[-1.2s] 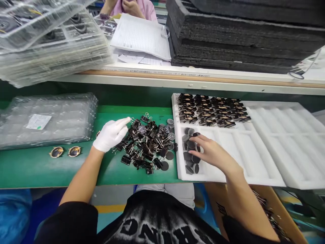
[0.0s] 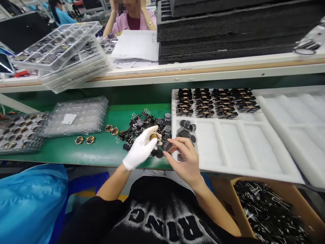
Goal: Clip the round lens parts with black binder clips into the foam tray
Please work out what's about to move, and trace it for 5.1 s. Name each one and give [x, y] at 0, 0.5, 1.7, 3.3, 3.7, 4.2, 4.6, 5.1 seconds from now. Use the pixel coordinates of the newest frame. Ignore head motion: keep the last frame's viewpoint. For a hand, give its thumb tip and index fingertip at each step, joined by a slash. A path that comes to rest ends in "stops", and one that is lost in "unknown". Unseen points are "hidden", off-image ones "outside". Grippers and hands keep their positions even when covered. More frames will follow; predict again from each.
gold-rimmed round lens part: [154, 138] [167, 152] [176, 159] [154, 131] [152, 134] [159, 131] [167, 138] [177, 129]
dark grey round pad: [168, 146] [170, 152] [176, 159] [154, 131] [152, 134] [160, 131] [167, 139] [178, 130]
black binder clip: hidden hidden hidden hidden [144, 119] [159, 121] [164, 131] [165, 130]
left hand: [157, 137]/[157, 126] [168, 152]/[172, 143] [161, 152]/[155, 143] [148, 115]/[141, 122] [145, 115]/[139, 125] [156, 119]/[148, 126] [162, 133]/[153, 131] [160, 129]/[149, 132]
right hand: [167, 151]/[166, 140] [170, 156]/[170, 145] [177, 158]/[175, 156] [154, 129]/[151, 130] [150, 133]/[150, 135] [160, 129]/[158, 129] [167, 137]/[164, 137] [178, 129]/[175, 128]

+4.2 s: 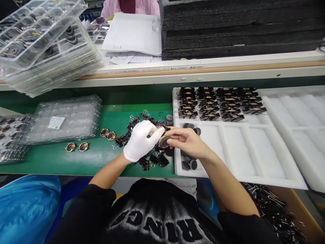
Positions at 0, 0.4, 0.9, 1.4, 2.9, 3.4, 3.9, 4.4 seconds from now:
gold-rimmed round lens part: [165, 142] [174, 151] [187, 141] [181, 141] [188, 146] [192, 140] [190, 141] [196, 152]
dark grey round pad: [166, 143] [175, 152] [187, 142] [181, 144] [187, 147] [191, 140] [189, 142] [195, 154]
black binder clip: [164, 129] [168, 139] [171, 140] [175, 144] [192, 145] [201, 136] [197, 139] [207, 154]
black binder clip: hidden hidden hidden hidden [179, 138] [179, 144] [181, 146] [186, 151]
left hand: [160, 128]/[151, 135] [166, 141]/[156, 139] [164, 138]/[153, 142] [168, 142]/[152, 143] [175, 144]/[165, 147] [173, 149]/[166, 154] [175, 150]/[164, 155] [178, 140]/[181, 154]
right hand: [167, 142]/[163, 139] [175, 151]/[170, 149] [187, 141]/[183, 138] [180, 143]/[177, 141] [183, 148]/[186, 142] [193, 138]/[192, 136] [188, 141]/[189, 138] [191, 153]/[198, 149]

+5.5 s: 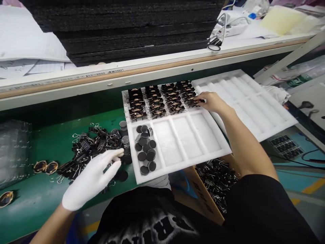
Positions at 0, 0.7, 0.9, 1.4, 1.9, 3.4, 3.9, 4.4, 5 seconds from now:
gold-rimmed round lens part: [196, 101] [196, 103] [195, 103] [193, 107] stops
gold-rimmed round lens part: [51, 167] [51, 167] [51, 167] [51, 167] [51, 167] [110, 150] [113, 155] [123, 146] [123, 147]
dark grey round pad: hidden hidden hidden hidden hidden [114, 146] [114, 153] [124, 145] [124, 146]
black binder clip: [191, 103] [191, 105] [190, 105] [188, 109] stops
left hand: [119, 163]/[123, 151] [116, 167]/[121, 156] [113, 170]/[118, 157] [54, 182]/[62, 165] [35, 186]/[38, 172] [105, 143]/[111, 132] [112, 145]/[116, 132] [85, 142]/[76, 150] [75, 148]/[69, 154]
right hand: [197, 102]/[192, 100] [196, 103]/[192, 103] [196, 105]/[191, 100] [206, 109]/[200, 102] [195, 111]/[195, 101] [119, 149]/[116, 148] [118, 157]/[110, 159] [121, 148]/[123, 144] [121, 148]/[123, 145]

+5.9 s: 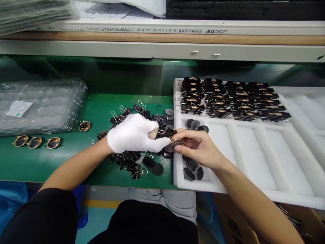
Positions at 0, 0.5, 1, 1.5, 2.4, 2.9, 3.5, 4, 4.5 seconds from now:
gold-rimmed round lens part: [175, 145] [184, 136] [191, 128] [185, 134] [186, 129] [195, 120] [189, 123] [184, 139] [203, 144]
dark grey round pad: [176, 146] [184, 136] [193, 129] [187, 134] [189, 132] [195, 121] [190, 125] [185, 143] hidden
black binder clip: [168, 134] [174, 138] [194, 119] [191, 124] [195, 121] [206, 117] [200, 121] [198, 139] [216, 146]
black binder clip: hidden hidden hidden [155, 126] [177, 125] [180, 125] [180, 127] [172, 136] [188, 143]
left hand: [165, 138]/[146, 138] [164, 136]/[145, 139] [154, 117]/[135, 125] [156, 131]/[144, 133] [175, 137]/[159, 135] [174, 131]/[157, 137] [173, 134]/[154, 138] [176, 122]/[173, 137] [173, 141]/[181, 121]
right hand: [174, 148]/[171, 142] [178, 140]/[176, 135] [189, 128]/[187, 117] [184, 132]/[183, 125] [188, 131]/[186, 125] [196, 118]/[195, 117] [187, 124]/[189, 120] [184, 143]/[195, 131] [203, 150]/[195, 136]

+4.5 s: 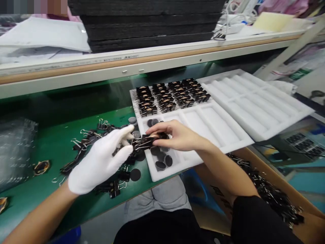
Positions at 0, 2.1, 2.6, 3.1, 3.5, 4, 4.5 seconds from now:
gold-rimmed round lens part: [154, 138] hidden [207, 108] stops
gold-rimmed round lens part: [42, 167] [44, 172] [129, 145] [133, 135] [131, 134] [137, 133] [139, 138]
dark grey round pad: hidden hidden [139, 128] [137, 130] [132, 134] [137, 135] [138, 138]
black binder clip: [162, 136] hidden [213, 107] stops
black binder clip: [145, 142] hidden [202, 110] stops
left hand: [129, 146]/[133, 127] [44, 173]/[41, 178] [122, 148]/[121, 150] [128, 129]/[127, 138] [127, 126]/[127, 135] [135, 136]/[133, 138] [125, 137]/[134, 131]

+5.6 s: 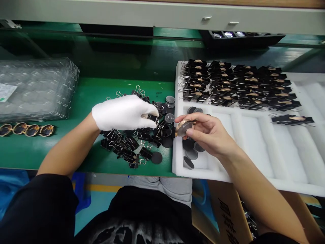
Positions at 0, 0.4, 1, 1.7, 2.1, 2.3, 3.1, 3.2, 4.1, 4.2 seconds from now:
gold-rimmed round lens part: [184, 128] [181, 129] [186, 128] [183, 130] [180, 137] [182, 139] [190, 118] [190, 118] [206, 109] [204, 111]
dark grey round pad: [185, 129] [181, 130] [188, 129] [184, 131] [181, 138] [184, 141] [190, 119] [190, 119] [206, 111] [205, 113]
black binder clip: [154, 119] [170, 113] [180, 119] [177, 121] [174, 129] [175, 129] [182, 117] [181, 117] [197, 122] [197, 124]
black binder clip: hidden hidden hidden hidden hidden hidden hidden hidden [161, 119] [166, 109]
left hand: [156, 125]/[159, 119] [164, 110]/[172, 108] [172, 132]/[178, 121] [163, 110]/[169, 104] [172, 119]/[145, 124] [176, 128]/[150, 128] [175, 115]/[153, 123] [176, 116]/[153, 123] [170, 125]/[156, 122] [173, 114]/[160, 112]
right hand: [185, 131]/[183, 122] [181, 135]/[179, 126] [189, 131]/[187, 121] [185, 133]/[182, 126] [180, 141]/[179, 133] [181, 144]/[179, 136] [186, 123]/[186, 114] [187, 123]/[186, 114] [207, 106]/[199, 108] [202, 110]/[195, 111]

